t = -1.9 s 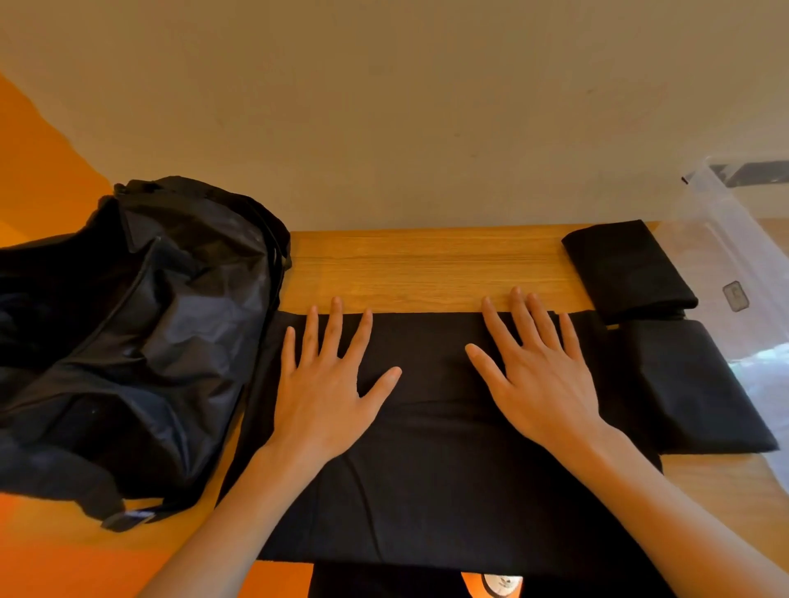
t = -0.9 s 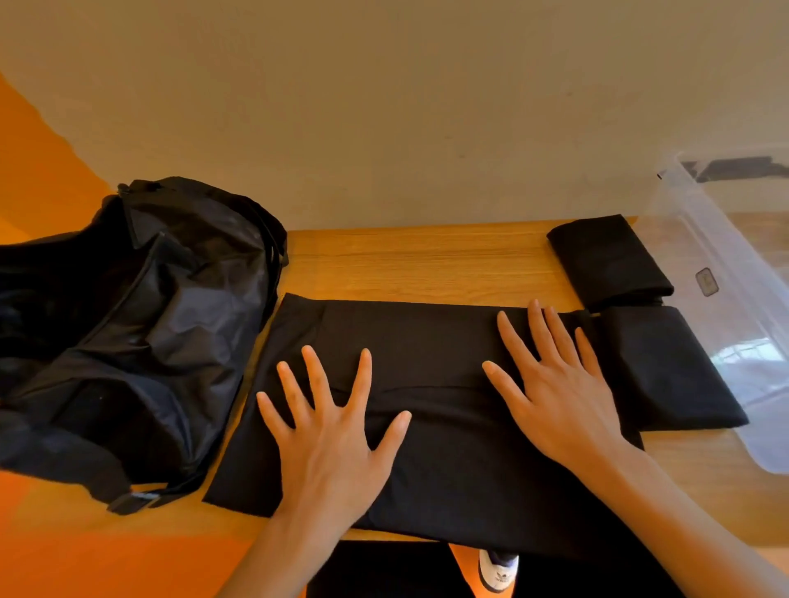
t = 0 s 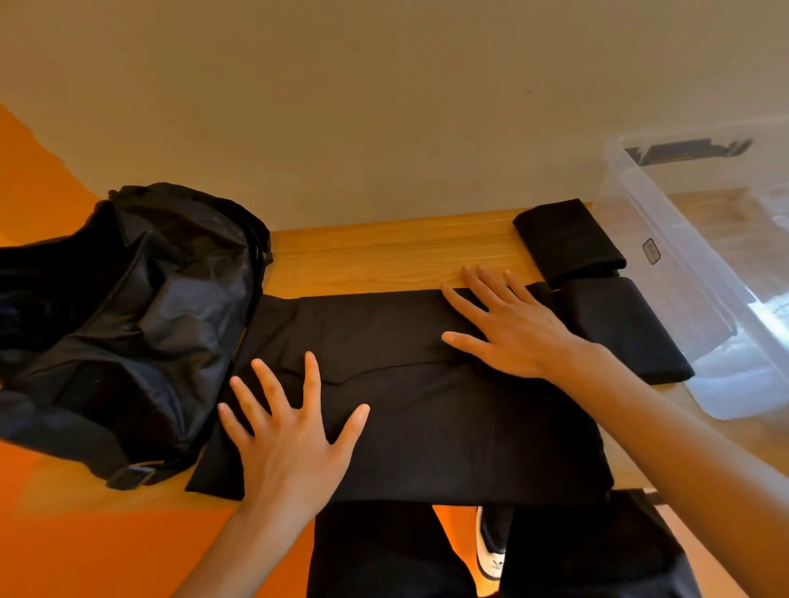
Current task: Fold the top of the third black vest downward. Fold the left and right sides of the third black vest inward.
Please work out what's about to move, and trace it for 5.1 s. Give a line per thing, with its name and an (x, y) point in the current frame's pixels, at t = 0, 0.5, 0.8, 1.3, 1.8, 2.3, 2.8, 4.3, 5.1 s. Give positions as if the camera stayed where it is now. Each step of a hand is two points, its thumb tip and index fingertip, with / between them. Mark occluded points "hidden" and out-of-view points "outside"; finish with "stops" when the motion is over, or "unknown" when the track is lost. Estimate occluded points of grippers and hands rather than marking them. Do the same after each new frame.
black vest: (413, 397) (404, 399) (403, 402) (400, 415) (407, 416) (401, 434) (401, 378) (418, 367) (433, 352)
left hand: (360, 403)/(302, 351) (342, 401)/(313, 338) (356, 420)/(322, 350) (317, 484)/(288, 395) (233, 507)/(263, 487) (188, 519)/(203, 497) (219, 356)/(213, 353) (362, 345)/(350, 291) (416, 284)/(396, 244)
right hand: (448, 329)/(447, 277) (472, 357)/(485, 302) (480, 385)/(483, 324) (512, 448)/(504, 369) (589, 490)/(574, 466) (633, 495)/(619, 467) (559, 326)/(561, 318) (454, 404)/(499, 348) (408, 420)/(425, 346)

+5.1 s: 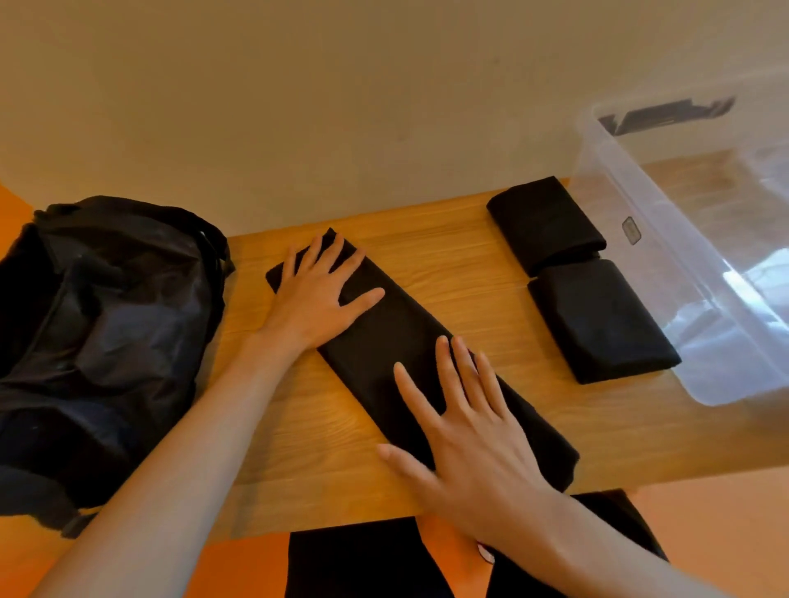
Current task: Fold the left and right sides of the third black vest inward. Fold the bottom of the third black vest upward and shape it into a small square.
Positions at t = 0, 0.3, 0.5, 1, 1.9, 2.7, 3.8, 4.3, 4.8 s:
black vest: (407, 358) (407, 384) (405, 360) (412, 339) (417, 367) (414, 380) (405, 349) (407, 326) (408, 328)
left hand: (384, 285)/(363, 241) (385, 296)/(350, 252) (407, 286)/(384, 236) (417, 242)/(402, 203) (380, 511)/(400, 491) (398, 517)/(421, 503) (381, 416)/(386, 416) (393, 356)/(361, 315) (370, 332)/(359, 345)
right hand: (378, 441)/(394, 355) (412, 440)/(390, 362) (400, 442)/(395, 364) (386, 522)/(363, 429) (507, 501)/(485, 472) (501, 502)/(475, 478) (460, 391)/(450, 392) (438, 321)/(439, 308) (431, 323)/(433, 318)

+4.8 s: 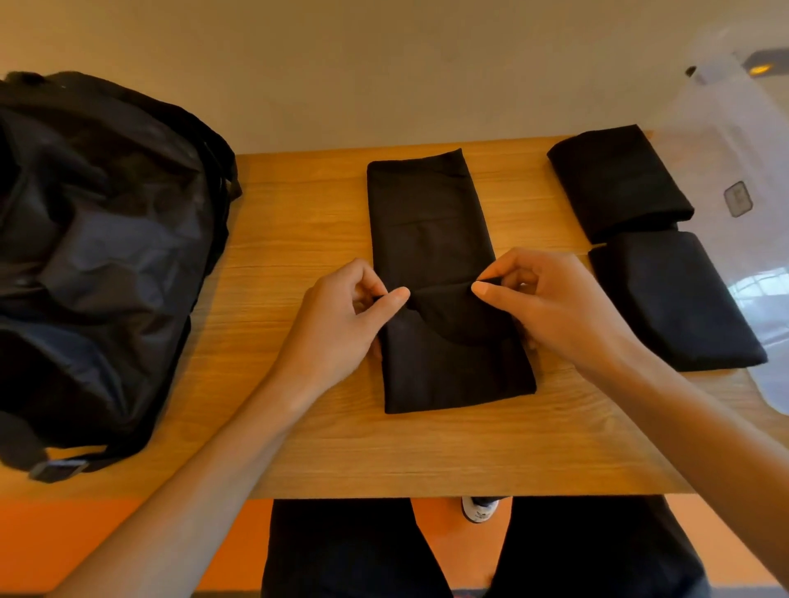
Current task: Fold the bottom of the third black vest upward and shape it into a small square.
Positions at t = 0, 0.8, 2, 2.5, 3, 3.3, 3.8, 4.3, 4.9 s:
black vest: (441, 286) (442, 284) (441, 278) (435, 275) (441, 284) (442, 288) (441, 284) (445, 301) (446, 311)
left hand: (403, 285)/(388, 299) (403, 305)/(394, 287) (423, 292)/(417, 270) (442, 353)/(412, 275) (368, 173)/(355, 160) (390, 174)/(375, 160) (393, 164)/(382, 143) (394, 235)/(394, 208) (351, 259)/(394, 229)
right hand: (477, 283)/(478, 278) (482, 285)/(483, 278) (508, 271)/(504, 256) (462, 335)/(475, 266) (460, 175)/(469, 161) (434, 162)/(460, 172) (432, 162)/(450, 162) (463, 228)/(454, 210) (520, 233)/(477, 236)

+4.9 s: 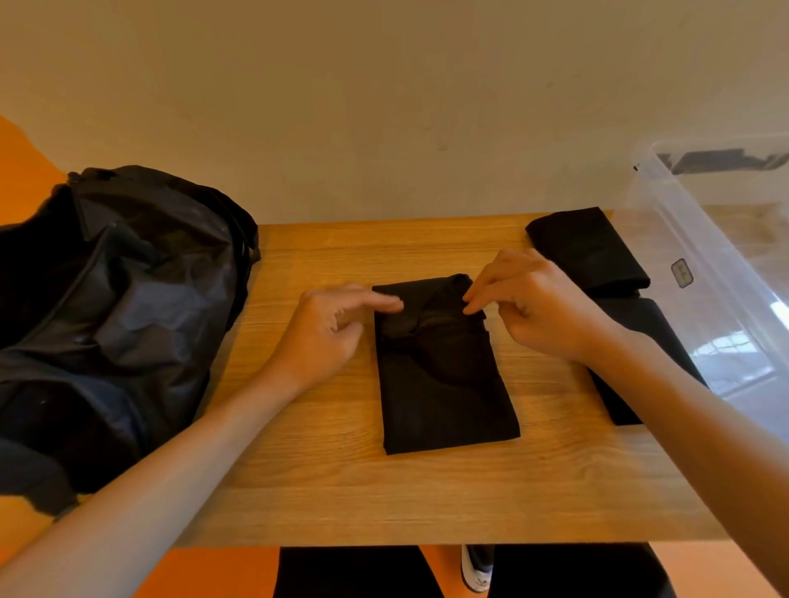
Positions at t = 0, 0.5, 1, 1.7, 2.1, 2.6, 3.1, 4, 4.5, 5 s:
black vest: (440, 366) (440, 371) (438, 367) (440, 369) (443, 361) (440, 357) (447, 388) (448, 366) (442, 352) (447, 351)
left hand: (356, 319)/(394, 294) (403, 304)/(408, 263) (402, 302)/(386, 251) (416, 328)/(409, 271) (417, 387)/(411, 315) (406, 437)/(417, 415) (403, 476)/(425, 429) (415, 343)/(403, 338) (388, 322)/(384, 326) (430, 328)/(415, 313)
right hand: (503, 298)/(467, 301) (428, 310)/(420, 266) (441, 290)/(452, 238) (437, 313)/(443, 263) (473, 357)/(463, 298) (497, 431)/(472, 398) (511, 446)/(489, 425) (476, 339)/(474, 318) (461, 303)/(463, 304) (457, 305)/(460, 298)

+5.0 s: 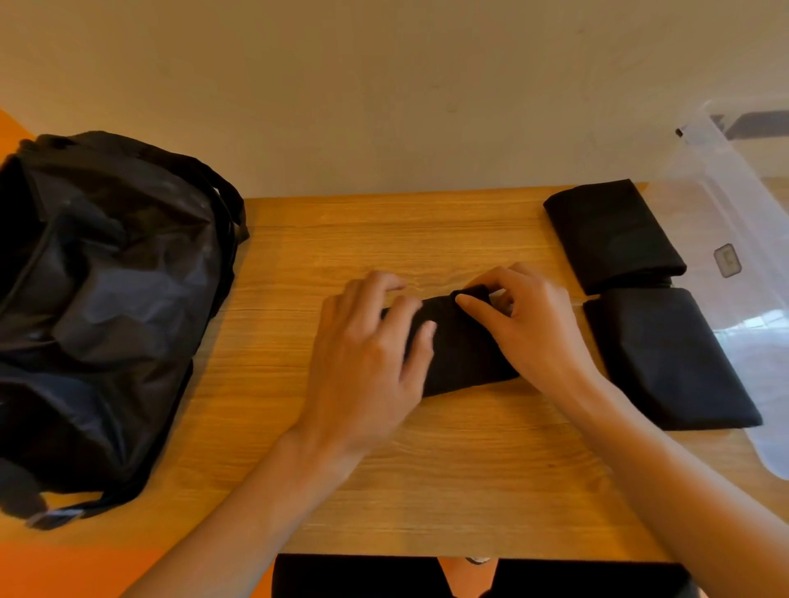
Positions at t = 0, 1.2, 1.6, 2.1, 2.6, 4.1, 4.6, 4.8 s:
black vest: (450, 345) (442, 351) (445, 352) (457, 365) (550, 337) (641, 205) stops
left hand: (430, 321)/(415, 303) (420, 360)/(408, 292) (454, 319)/(438, 289) (488, 342)/(484, 328) (523, 325)/(527, 299) (631, 180)/(621, 173) (647, 163)/(634, 141) (628, 190)/(647, 174)
right hand: (463, 293)/(466, 285) (465, 338)/(465, 275) (501, 358)/(525, 310) (516, 343)/(542, 260) (596, 299)/(591, 282) (662, 228)/(709, 224) (666, 219)/(676, 208) (633, 217)/(654, 192)

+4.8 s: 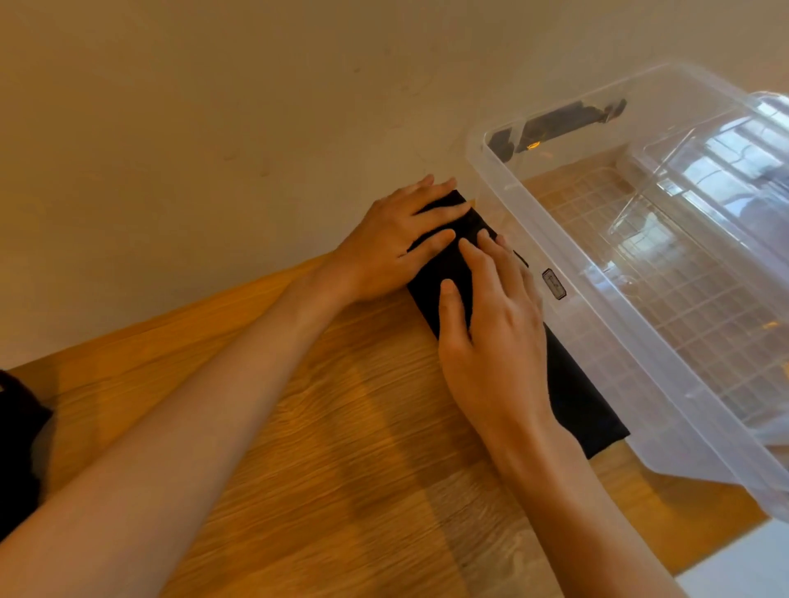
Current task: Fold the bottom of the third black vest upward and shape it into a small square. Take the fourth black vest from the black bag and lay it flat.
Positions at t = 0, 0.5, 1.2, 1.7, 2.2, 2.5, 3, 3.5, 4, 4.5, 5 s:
left hand: (450, 231)/(465, 203) (390, 232)/(395, 197) outside outside outside outside outside outside unknown
right hand: (452, 276)/(466, 238) (430, 326)/(477, 257) outside outside outside outside outside outside unknown

